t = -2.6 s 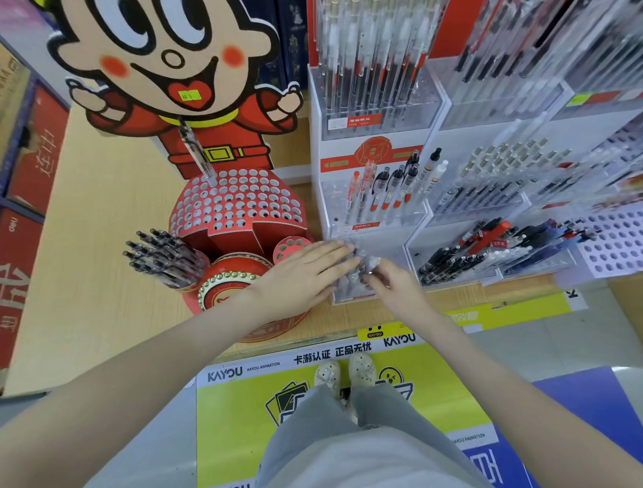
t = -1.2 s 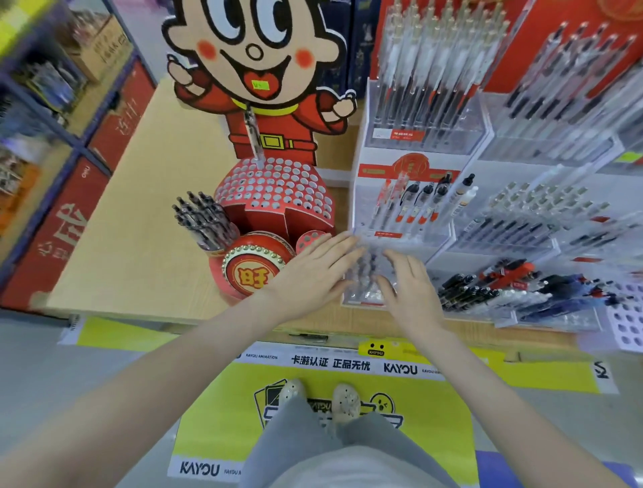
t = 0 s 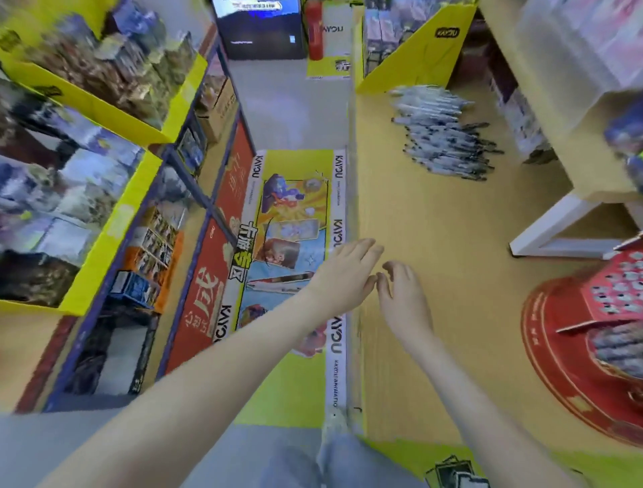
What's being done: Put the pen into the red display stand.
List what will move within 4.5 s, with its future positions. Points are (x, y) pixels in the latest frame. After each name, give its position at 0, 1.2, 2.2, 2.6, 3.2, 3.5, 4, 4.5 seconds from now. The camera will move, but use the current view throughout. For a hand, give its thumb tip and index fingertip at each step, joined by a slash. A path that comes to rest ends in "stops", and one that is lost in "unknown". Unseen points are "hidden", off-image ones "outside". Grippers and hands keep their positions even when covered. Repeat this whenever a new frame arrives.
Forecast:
bunch of black-and-clear pens: (452, 161) (452, 161) (461, 159) (453, 161) (449, 165) (453, 140) (443, 149) (452, 177)
left hand: (373, 279)/(368, 260) (427, 137)/(439, 122) (451, 145)/(463, 142) (448, 142)/(462, 146) (448, 153)/(464, 151) (457, 137)/(471, 152) (432, 160)/(458, 161) (427, 181)/(457, 183)
right hand: (382, 276)/(384, 269) (444, 176)/(463, 188) (455, 161)/(475, 191) (454, 151)/(469, 188) (442, 162)/(452, 177) (441, 144)/(463, 140) (436, 143)/(455, 145) (450, 170)/(453, 175)

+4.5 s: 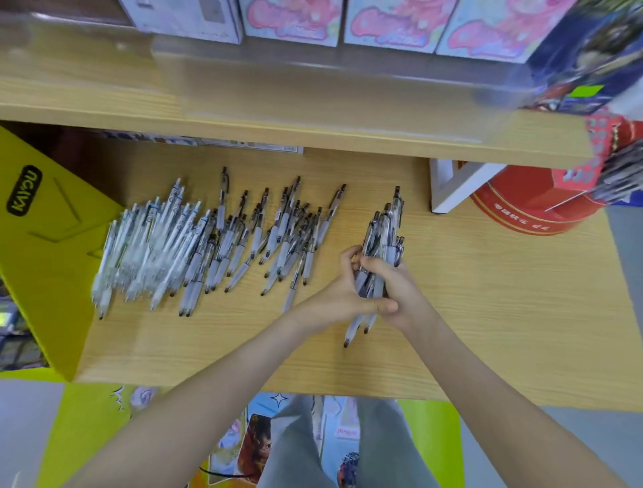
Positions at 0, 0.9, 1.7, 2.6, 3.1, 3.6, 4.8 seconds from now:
bunch of black-and-clear pens: (377, 264) (478, 285) outside (634, 137) outside outside outside
black-and-clear gel pen: hidden hidden outside outside (624, 61) (628, 67) outside
left hand: (396, 306)/(360, 250) (492, 301)/(465, 281) outside outside/(580, 140) outside/(566, 164) outside/(597, 172) outside
right hand: (359, 261)/(362, 258) (462, 277)/(450, 252) outside outside (621, 62)/(617, 61) (611, 83)/(638, 68) outside

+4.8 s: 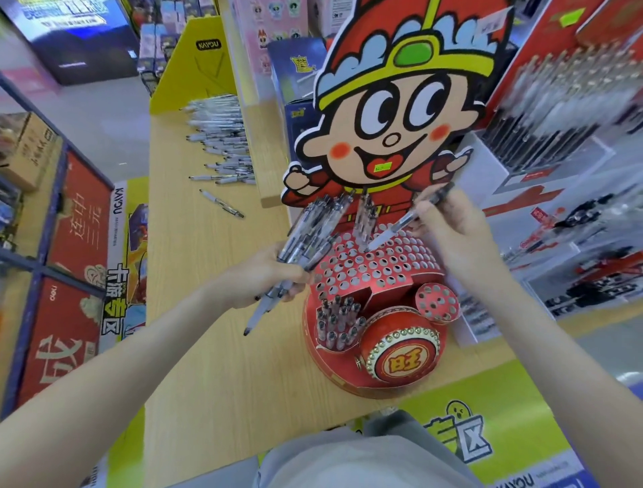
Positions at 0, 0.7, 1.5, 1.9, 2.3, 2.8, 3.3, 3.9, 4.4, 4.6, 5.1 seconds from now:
bunch of black-and-clear pens: (303, 252) (304, 252) (315, 250) (308, 244) (306, 242) (326, 237) (341, 232) (390, 221) (374, 206) (382, 215) (395, 230)
black-and-clear gel pen: (410, 216) (389, 226) hidden hidden hidden hidden hidden hidden hidden hidden hidden
black-and-clear gel pen: hidden hidden (374, 234) (415, 206) (391, 204) (375, 206) hidden hidden hidden hidden hidden
black-and-clear gel pen: hidden hidden hidden hidden hidden hidden (366, 229) (430, 238) (469, 248) (487, 263) (455, 271)
left hand: (316, 281)/(309, 273) (318, 273)/(312, 282) (330, 275)/(319, 275) (325, 268)/(313, 272) (323, 266)/(309, 266) (341, 266)/(327, 266) (361, 261)/(345, 265) (413, 250)/(404, 245) (388, 234)/(389, 231) (402, 247)/(392, 249) (409, 258)/(403, 263)
right hand: (418, 203)/(414, 205) (391, 215)/(395, 219) (374, 236)/(383, 237) (425, 198)/(425, 196) (400, 193)/(402, 190) (377, 203)/(375, 204) (378, 222)/(379, 216) (435, 231)/(434, 223) (495, 239)/(499, 220) (500, 250)/(509, 235) (464, 261)/(460, 249)

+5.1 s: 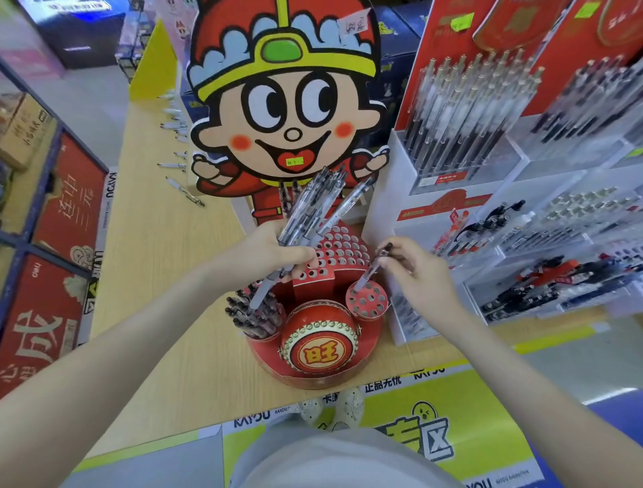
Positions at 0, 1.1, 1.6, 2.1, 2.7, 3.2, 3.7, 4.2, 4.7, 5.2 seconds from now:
bunch of black-and-clear pens: (304, 223) (315, 231) (315, 238) (309, 236) (321, 241) (324, 236) (303, 237) (314, 243) (356, 251) (329, 230)
black-and-clear gel pen: (372, 269) (359, 278) stops
black-and-clear gel pen: hidden (360, 227) (428, 236) (367, 288) hidden hidden hidden hidden hidden hidden
black-and-clear gel pen: hidden hidden hidden hidden (360, 243) (404, 255) (370, 294) (361, 293) hidden hidden
black-and-clear gel pen: hidden hidden hidden hidden hidden hidden hidden hidden (381, 264) (392, 294)
left hand: (317, 252)/(310, 256) (326, 261)/(316, 264) (328, 264)/(323, 262) (329, 252)/(323, 244) (340, 275)/(333, 278) (341, 260)/(350, 258) (319, 262)/(329, 260) (331, 267)/(337, 264) (365, 284)/(376, 283) (349, 251)/(330, 262)
right hand: (379, 258)/(376, 247) (356, 250)/(372, 219) (452, 226)/(445, 223) (370, 288)/(363, 276) (367, 256)/(389, 232) (433, 240)/(430, 243) (374, 291)/(365, 285) (361, 300)/(365, 293) (380, 257)/(379, 256) (394, 283)/(392, 283)

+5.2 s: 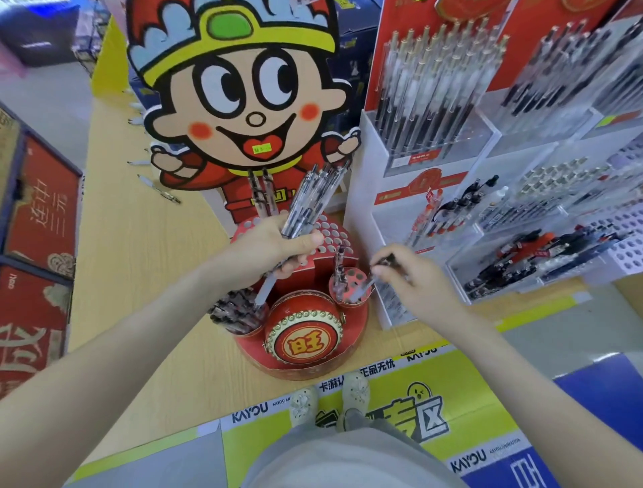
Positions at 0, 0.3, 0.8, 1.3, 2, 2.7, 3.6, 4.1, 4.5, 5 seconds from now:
bunch of black-and-clear pens: (302, 217) (307, 219) (320, 220) (347, 232) (306, 195) (304, 218) (299, 222) (308, 223) stops
black-and-clear gel pen: (372, 279) (354, 285) (352, 286) hidden hidden hidden hidden hidden hidden hidden
black-and-clear gel pen: hidden hidden hidden (361, 234) (408, 220) (365, 248) hidden hidden hidden hidden
black-and-clear gel pen: hidden hidden hidden hidden hidden (341, 210) (338, 219) (403, 237) (376, 255) (352, 272)
left hand: (324, 238)/(305, 250) (325, 237)/(303, 250) (338, 238)/(315, 257) (357, 265)/(355, 250) (320, 218)/(320, 220) (317, 240)/(325, 238) (314, 245)/(318, 248) (322, 243)/(305, 251) unknown
right hand: (373, 267)/(371, 267) (351, 290)/(346, 288) (345, 291)/(348, 280) (347, 237)/(352, 243) (446, 202)/(447, 189) (375, 232)/(369, 225) (350, 236)/(359, 199) (411, 222)/(412, 225) unknown

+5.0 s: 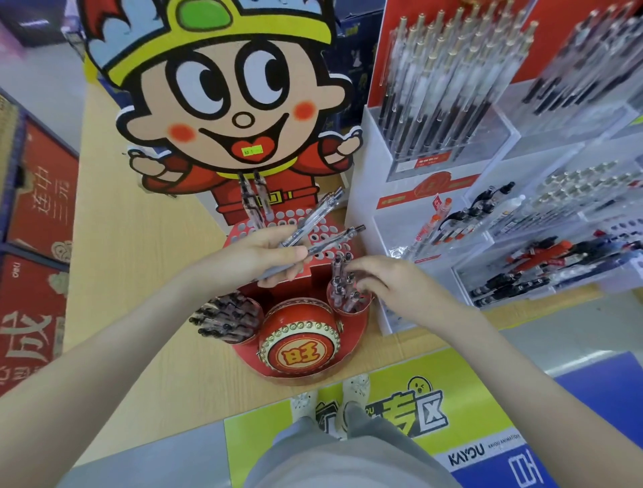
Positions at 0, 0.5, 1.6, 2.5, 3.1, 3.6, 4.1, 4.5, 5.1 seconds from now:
bunch of black-and-clear pens: (301, 231) (323, 221) (320, 224) (325, 232) (336, 231) (323, 224) (325, 232) (347, 243) (381, 280)
black-and-clear gel pen: (320, 248) (411, 238) (366, 256) (357, 267) hidden hidden hidden hidden hidden
black-and-clear gel pen: hidden hidden hidden hidden (359, 235) (393, 264) (362, 273) (360, 278) hidden
left hand: (310, 249)/(304, 262) (333, 235)/(340, 247) (322, 249)/(337, 246) (325, 255)/(336, 258) (341, 256)/(346, 250) (325, 246)/(336, 250) (324, 254)/(328, 261) (344, 264)/(341, 271) (348, 292)/(372, 249)
right hand: (356, 279)/(343, 265) (438, 226)/(443, 216) (379, 242)/(371, 234) (366, 251)/(364, 239) (361, 237)/(357, 219) (401, 261)/(397, 257) (365, 265)/(370, 261) (372, 248)/(375, 223) (385, 274)/(391, 263)

